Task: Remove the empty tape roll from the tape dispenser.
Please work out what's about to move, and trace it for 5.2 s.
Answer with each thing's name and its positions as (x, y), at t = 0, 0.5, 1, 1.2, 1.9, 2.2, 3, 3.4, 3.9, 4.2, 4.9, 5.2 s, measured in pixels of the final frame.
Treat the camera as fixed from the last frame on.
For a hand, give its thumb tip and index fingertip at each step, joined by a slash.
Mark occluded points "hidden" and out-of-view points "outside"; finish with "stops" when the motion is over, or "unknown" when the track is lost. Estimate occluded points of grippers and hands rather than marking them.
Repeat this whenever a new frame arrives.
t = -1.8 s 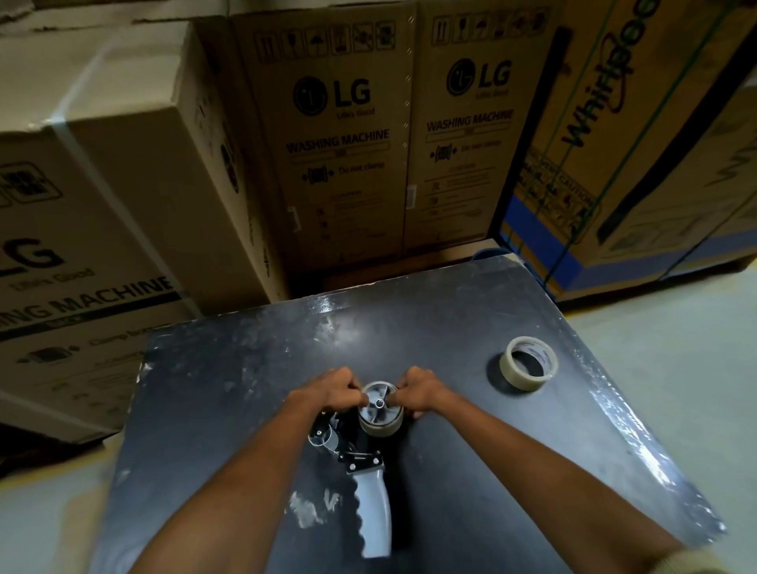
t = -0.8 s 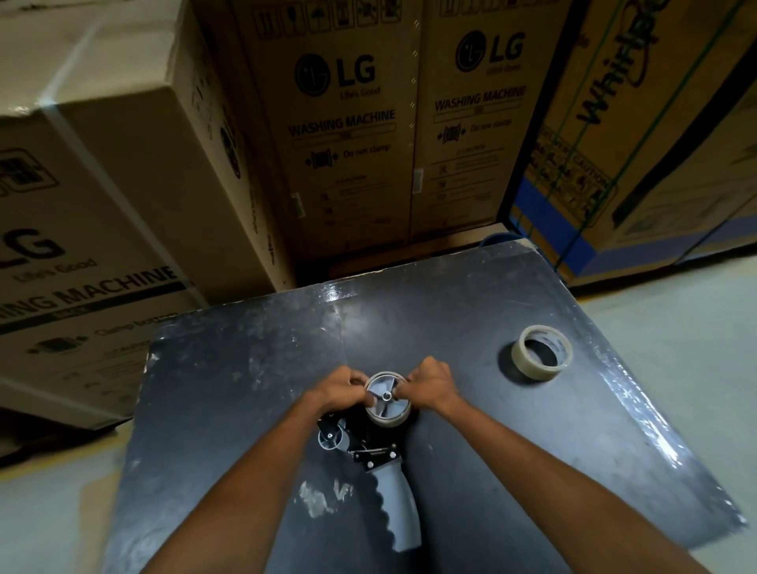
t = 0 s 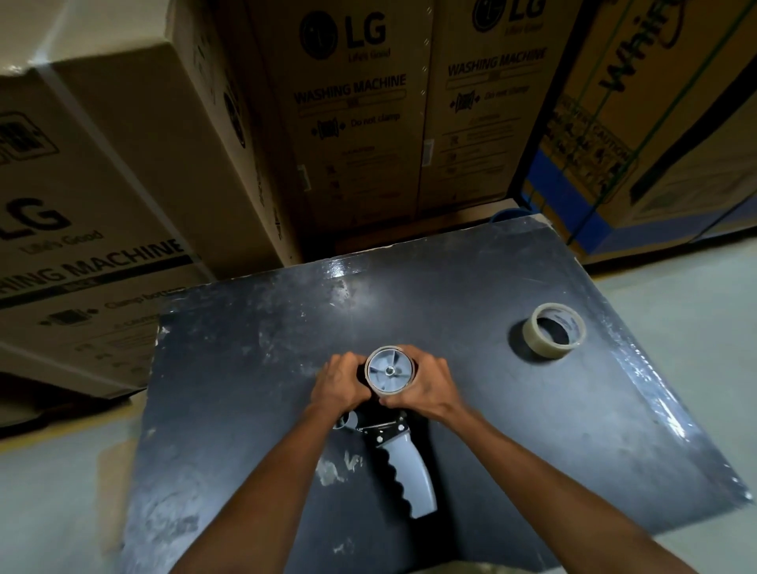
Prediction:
empty tape core with red inside: (389, 372) (394, 371) (397, 371) (398, 370) (398, 370) (398, 369) (398, 369) (399, 366) (400, 367) (400, 366) (424, 359) (455, 372)
left hand: (380, 387)/(372, 376) (390, 383)/(370, 337) (391, 380)/(375, 368) (389, 380)/(374, 361) (398, 382)/(384, 365) (396, 380)/(383, 365) (389, 372)/(371, 374) (386, 373)/(372, 377) (388, 374)/(374, 376) (386, 372)/(369, 373) (391, 385)/(383, 370) (408, 407)/(386, 369)
right hand: (384, 405)/(386, 360) (384, 399)/(390, 360) (386, 398)/(392, 358) (389, 401)/(395, 360) (387, 397)/(396, 355) (387, 395)/(396, 352) (387, 388)/(397, 351) (385, 388)/(399, 350) (388, 392)/(399, 349) (389, 393)/(400, 348) (404, 385)/(425, 340) (438, 397)/(459, 356)

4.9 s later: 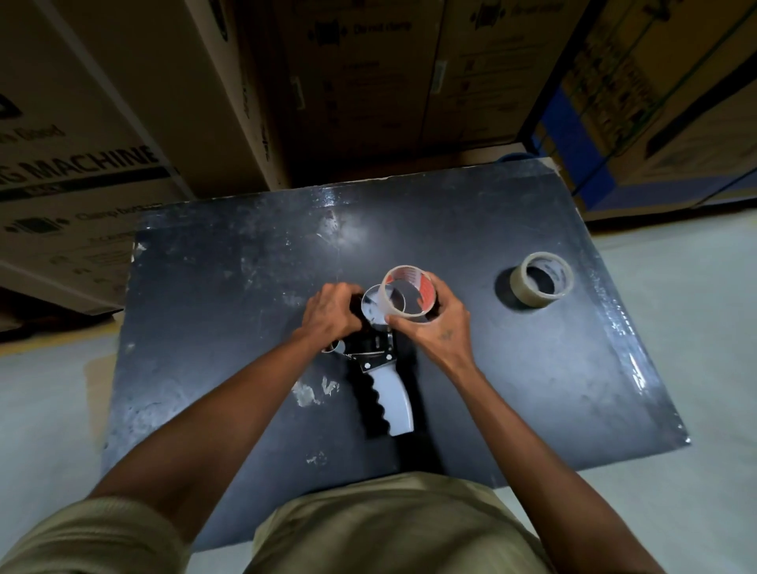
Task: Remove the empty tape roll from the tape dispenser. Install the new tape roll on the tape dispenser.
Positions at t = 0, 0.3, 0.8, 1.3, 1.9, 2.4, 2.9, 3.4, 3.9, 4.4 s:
tape dispenser with grey handle: (374, 356) (376, 358) (376, 359) (379, 359) (377, 358) (378, 360) (375, 360) (368, 356) (382, 325) (393, 309)
empty tape core with red inside: (408, 295) (437, 310) (522, 355) (602, 372) stops
left hand: (372, 319)/(367, 304) (387, 340)/(369, 303) (388, 336)/(367, 300) (392, 339)/(370, 307) (392, 340)/(368, 298) (378, 332)/(352, 288) (341, 356)/(305, 334) (319, 370)/(330, 371) (310, 313)/(344, 331) (346, 289)/(358, 311)
right hand: (385, 319)/(411, 276) (418, 333)/(444, 296) (497, 365)/(534, 343) (572, 372)/(618, 368) (563, 356)/(636, 353) (460, 329)/(479, 316) (367, 393)/(380, 398) (361, 384)/(366, 388) (370, 354)/(374, 370) (383, 334)/(386, 353)

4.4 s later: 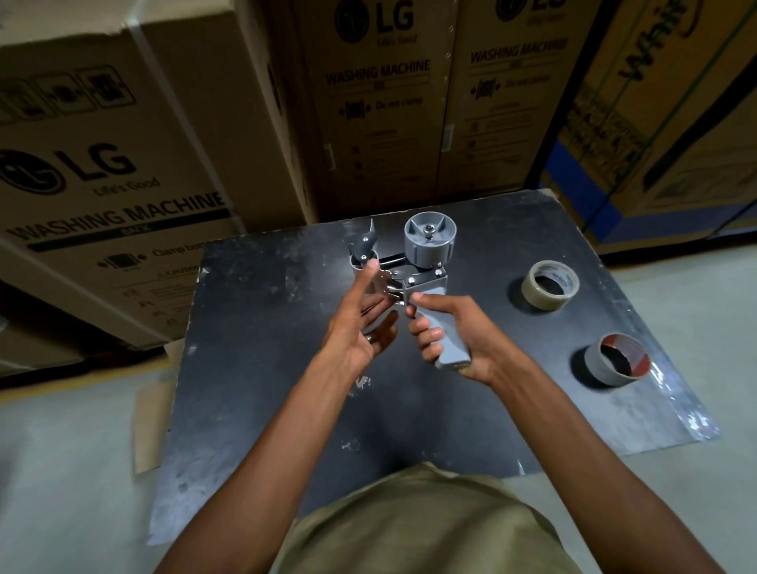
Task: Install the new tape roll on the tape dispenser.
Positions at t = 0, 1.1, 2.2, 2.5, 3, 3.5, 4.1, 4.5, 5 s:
tape dispenser with grey handle: (416, 282) (416, 272) (404, 273) (402, 276) (399, 310) (398, 331) stops
left hand: (379, 264)/(388, 292) (385, 259)/(387, 286) (377, 276)/(395, 301) (377, 281)/(393, 305) (312, 328)/(333, 327) (312, 331)/(331, 329) (349, 300)/(370, 308) (425, 283)/(444, 297) (474, 290)/(490, 303)
right hand: (409, 299)/(412, 312) (405, 288)/(409, 300) (394, 290)/(397, 302) (392, 291)/(395, 303) (387, 342)/(392, 337) (389, 362)/(394, 359) (398, 349)/(401, 361) (511, 303)/(516, 301) (531, 290)/(534, 289)

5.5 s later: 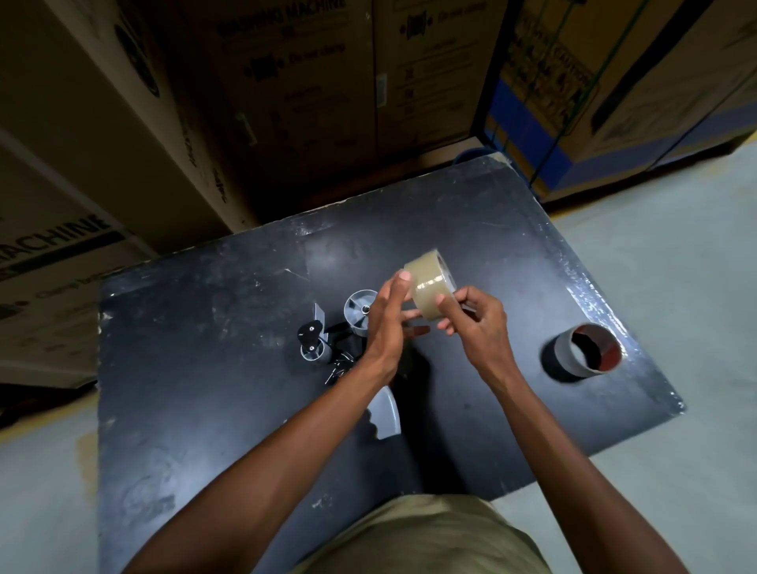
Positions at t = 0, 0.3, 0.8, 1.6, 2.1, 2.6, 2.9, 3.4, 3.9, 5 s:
full beige tape roll: (429, 284) (413, 293) (398, 310) (401, 318) (398, 316) (402, 330) (391, 326) (378, 333) (368, 316) (361, 305)
left hand: (408, 276)/(415, 277) (400, 289)/(406, 282) (405, 339)/(378, 282) (409, 349)/(381, 286) (398, 351)/(373, 286) (405, 362)/(383, 293) (397, 362)/(372, 298) (365, 316)/(364, 312) (338, 317)/(342, 314) (339, 291)/(341, 283)
right hand: (440, 298)/(446, 313) (426, 310)/(426, 324) (412, 305)/(409, 315) (405, 290)/(413, 327) (407, 311)/(402, 324) (395, 283)/(429, 333) (400, 311)/(394, 329) (381, 341)/(373, 329) (375, 329)/(364, 307) (355, 342)/(351, 325)

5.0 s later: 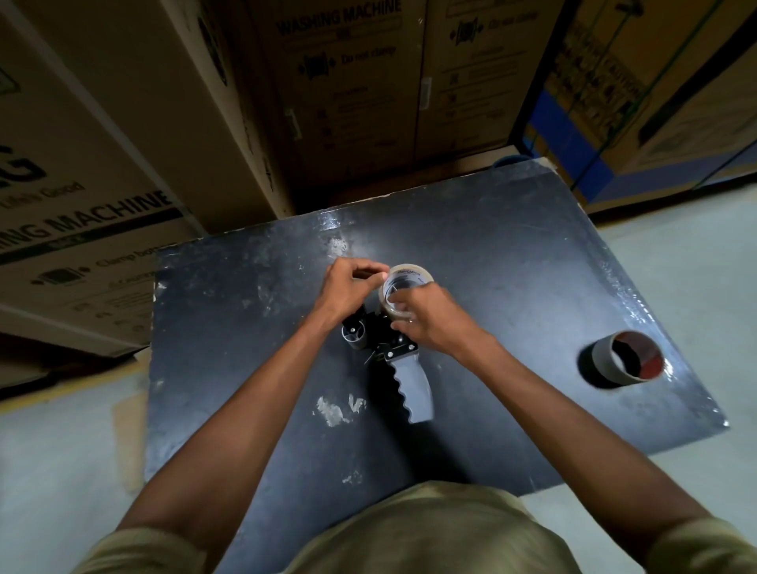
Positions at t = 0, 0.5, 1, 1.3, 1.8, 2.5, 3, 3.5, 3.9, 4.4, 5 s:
left hand: (385, 277)/(387, 270) (393, 324)/(394, 265) (396, 325)/(394, 265) (394, 327)/(388, 271) (397, 329)/(390, 274) (397, 329)/(388, 274) (399, 330)/(390, 276) (398, 332)/(390, 279) (398, 329)/(392, 279) (389, 338)/(380, 269) (381, 322)/(375, 313)
right hand: (397, 327)/(394, 311) (401, 326)/(414, 274) (403, 326)/(414, 285) (400, 331)/(417, 286) (399, 331)/(416, 280) (400, 331)/(417, 274) (399, 330)/(416, 279) (400, 331)/(417, 276) (400, 331)/(417, 279) (402, 331)/(418, 282) (400, 338)/(423, 304)

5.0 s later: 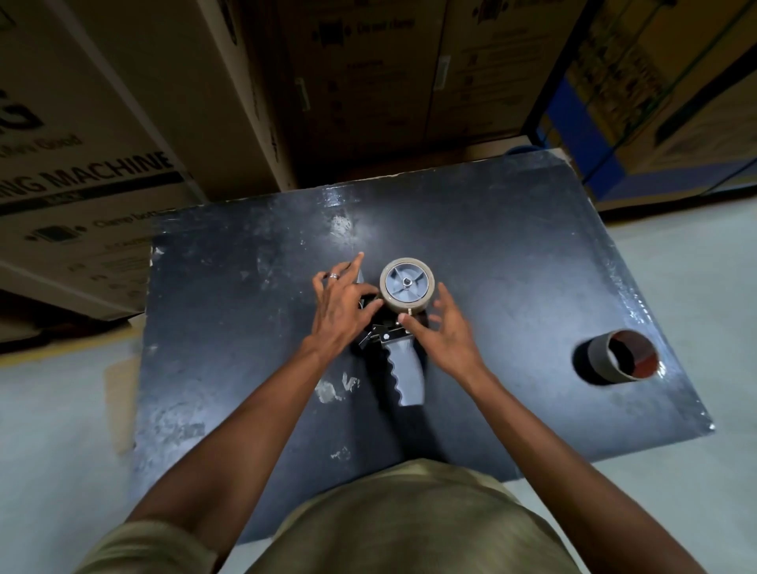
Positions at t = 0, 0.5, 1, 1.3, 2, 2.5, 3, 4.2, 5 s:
full beige tape roll: (406, 285) (404, 286) (399, 285) (394, 284) (391, 284) (389, 283) (386, 280) (390, 288) (390, 288)
left hand: (381, 303)/(375, 294) (379, 311)/(374, 308) (374, 319)/(371, 313) (367, 323)/(365, 321) (347, 342)/(350, 339) (332, 351)/(333, 351) (322, 343)/(321, 341) stops
right hand: (399, 320)/(424, 288) (387, 361)/(405, 327) (384, 359)/(396, 343) (383, 354)/(396, 349) (380, 352)/(394, 341) (381, 351)/(394, 342) (377, 350)/(411, 311) (352, 349)/(361, 338) (354, 354)/(361, 321)

